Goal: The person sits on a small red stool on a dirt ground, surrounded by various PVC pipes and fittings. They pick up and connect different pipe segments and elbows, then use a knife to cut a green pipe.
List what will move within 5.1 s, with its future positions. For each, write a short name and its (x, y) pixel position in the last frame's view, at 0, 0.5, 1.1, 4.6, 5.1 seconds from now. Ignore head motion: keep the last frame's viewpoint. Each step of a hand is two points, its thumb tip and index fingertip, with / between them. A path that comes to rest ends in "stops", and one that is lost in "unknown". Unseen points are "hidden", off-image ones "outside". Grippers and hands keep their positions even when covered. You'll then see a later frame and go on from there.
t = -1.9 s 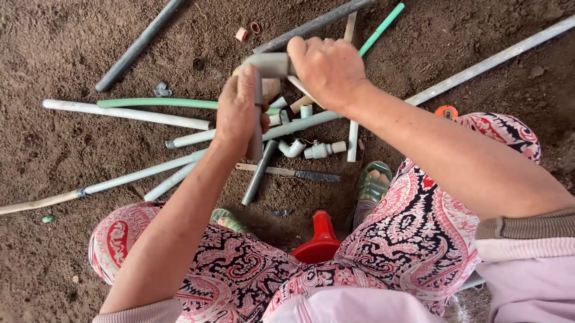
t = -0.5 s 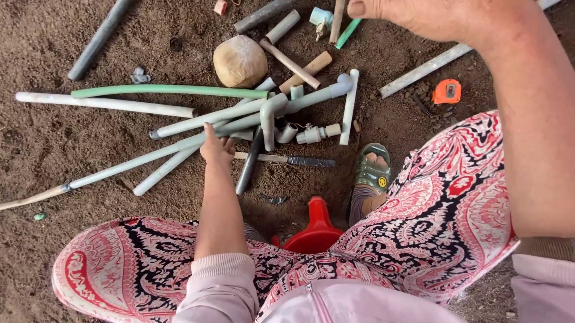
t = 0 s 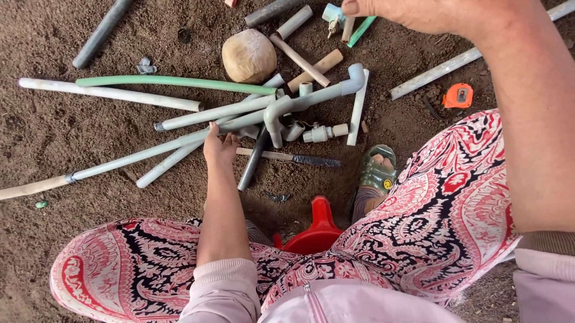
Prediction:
long jointed pipe with blue elbow: (187, 141) (170, 108) outside hidden outside
left hand: (214, 124)/(218, 129) (184, 98)/(190, 100) (97, 76)/(71, 64) unknown

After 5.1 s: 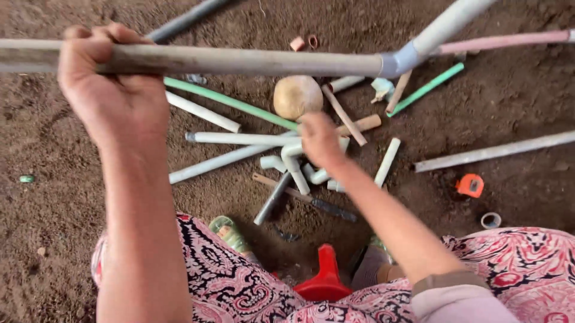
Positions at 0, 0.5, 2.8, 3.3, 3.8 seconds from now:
long jointed pipe with blue elbow: (54, 56) (28, 46) (128, 79) stops
short grey pipe: (454, 20) (468, 56) (441, 53) (438, 69) (435, 76)
pale grey pipe with dark threaded end: (243, 139) (248, 134) hidden hidden (547, 42)
left hand: (116, 46)/(82, 46) (124, 51)/(93, 41) (104, 63)/(77, 62) (108, 65)/(81, 61) (113, 68)/(82, 59)
right hand: (305, 125)/(302, 130) (292, 138)/(293, 141) unknown

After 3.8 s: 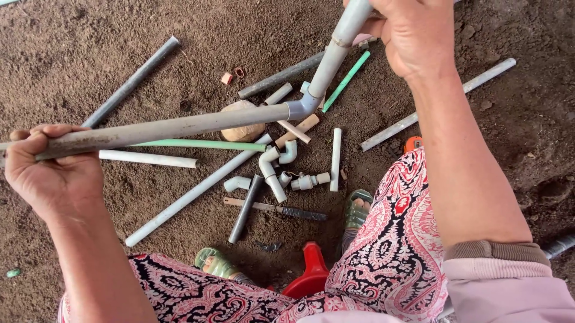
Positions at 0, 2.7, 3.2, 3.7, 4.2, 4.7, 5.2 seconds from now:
long jointed pipe with blue elbow: (58, 145) (75, 124) (50, 129) (7, 131) outside stops
grey elbow with short pipe stub: (270, 173) (270, 174) (286, 141) (318, 88) outside outside outside
short grey pipe: (329, 67) (313, 58) (308, 41) (308, 23) (335, 62) (341, 58) (334, 60)
pale grey pipe with dark threaded end: (354, 20) (244, 134) stops
left hand: (44, 137)/(16, 137) (49, 112)/(55, 112) (15, 130)/(10, 125) outside (39, 126)/(6, 128) (50, 124)/(24, 124) (41, 126)/(11, 126)
right hand: outside (266, 190)/(266, 166) (287, 149)/(299, 157) unknown

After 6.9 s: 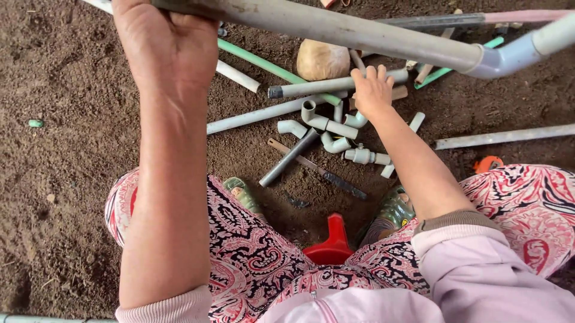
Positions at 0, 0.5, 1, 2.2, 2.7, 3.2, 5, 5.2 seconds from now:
long jointed pipe with blue elbow: (225, 7) outside (101, 2) (180, 101) (172, 109) (169, 103) (156, 55) (156, 57)
short grey pipe: (555, 34) (544, 46) (551, 44) (396, 37) (362, 35) (376, 55) (355, 35) (354, 36)
pale grey pipe with dark threaded end: (334, 84) (410, 9) (568, 139) outside outside outside outside outside
left hand: outside outside outside (347, 83)/(340, 29) (370, 80)/(374, 56) (372, 86)/(373, 81) (348, 53)/(354, 47) (350, 52)/(354, 44)
right hand: (363, 93)/(356, 81) (405, 46)/(419, 48) outside (377, 70)/(394, 46) (369, 66)/(383, 37) outside outside outside

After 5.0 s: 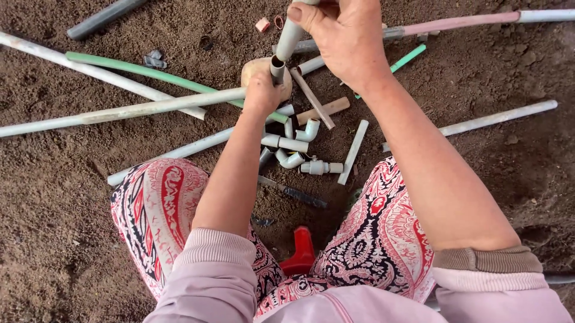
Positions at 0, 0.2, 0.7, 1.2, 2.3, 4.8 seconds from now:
long jointed pipe with blue elbow: (103, 116) (103, 117) (102, 118) (105, 119) (106, 137) (106, 137)
short grey pipe: (278, 71) (277, 72) (279, 69) (267, 66) (267, 82) (267, 82)
pale grey pipe with dark threaded end: (293, 27) (286, 32) (280, 30) (341, 65) (371, 105) (355, 114)
short thin pinkish-brown pipe: (313, 99) (313, 99) (313, 99) (313, 99) (313, 99) (285, 96)
left hand: (275, 84)/(279, 80) (277, 84)/(279, 78) (280, 86)/(282, 77) (280, 76)/(271, 57) (227, 131)/(224, 90) (226, 168)/(220, 139)
right hand: (288, 8)/outside (282, 11)/outside (276, 6)/outside (342, 37)/(349, 32) (357, 110)/(372, 113) (259, 63)/(269, 48)

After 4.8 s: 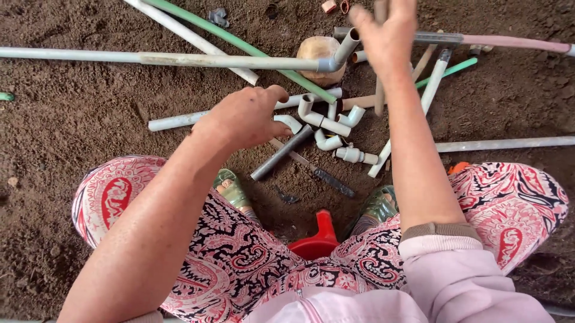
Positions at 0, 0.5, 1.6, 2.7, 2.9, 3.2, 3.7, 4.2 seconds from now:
long jointed pipe with blue elbow: (162, 59) (131, 73) (134, 48) hidden hidden (304, 134) (223, 113) (235, 98)
short grey pipe: (345, 48) (346, 57) (545, 56) hidden hidden outside outside outside
short thin pinkish-brown pipe: (381, 58) (344, 98) (537, 126) (298, 121) (354, 146) (487, 140) (436, 141) (323, 144)
left hand: (290, 132)/(286, 97) (292, 130)/(286, 99) outside/(156, 28) unknown
right hand: (346, 20)/(364, 3) (344, 45)/(353, 39) (567, 44)/outside (289, 131)/(285, 108) (334, 94)/(334, 74) outside/(549, 55) (491, 95)/(476, 99) (349, 85)/(353, 98)

